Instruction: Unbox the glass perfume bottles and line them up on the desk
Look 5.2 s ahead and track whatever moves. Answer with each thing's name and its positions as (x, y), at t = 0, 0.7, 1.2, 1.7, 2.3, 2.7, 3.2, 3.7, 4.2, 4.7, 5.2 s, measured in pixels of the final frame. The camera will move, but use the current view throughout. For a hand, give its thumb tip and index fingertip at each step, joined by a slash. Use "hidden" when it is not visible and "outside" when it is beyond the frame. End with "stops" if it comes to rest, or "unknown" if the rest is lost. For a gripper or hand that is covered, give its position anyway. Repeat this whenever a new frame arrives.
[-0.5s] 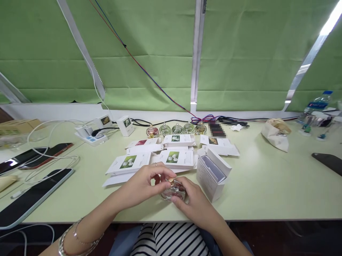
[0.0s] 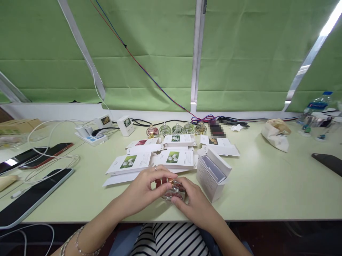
round glass perfume bottle with pink contents: (174, 191) (174, 191) (174, 192) (174, 193) (172, 191) (174, 192) (174, 192) (173, 194) (176, 204) (276, 202) (229, 175)
tall gold perfume cap: hidden hidden hidden hidden (146, 181) (171, 178) (171, 182) (171, 185) (171, 197) outside (272, 181)
open white perfume box: (212, 176) (212, 176) (212, 176) (212, 176) (212, 176) (212, 176) (212, 176) (212, 176) (212, 176) (217, 185) (170, 183)
left hand: (172, 183)/(179, 178) (175, 182)/(177, 182) (175, 182)/(179, 184) (175, 182)/(180, 185) (147, 185)/(149, 174) (172, 182)/(179, 168) (164, 190)/(171, 178) (179, 191)/(173, 180) (149, 179)/(156, 161) (218, 185)/(199, 148) (161, 186)/(151, 173)
right hand: (174, 199)/(169, 183) (174, 199)/(170, 184) (175, 199)/(169, 183) (174, 199)/(169, 182) (174, 199)/(171, 185) (174, 199)/(170, 187) (174, 200)/(170, 186) (173, 198)/(168, 185) (174, 209)/(169, 187) unknown

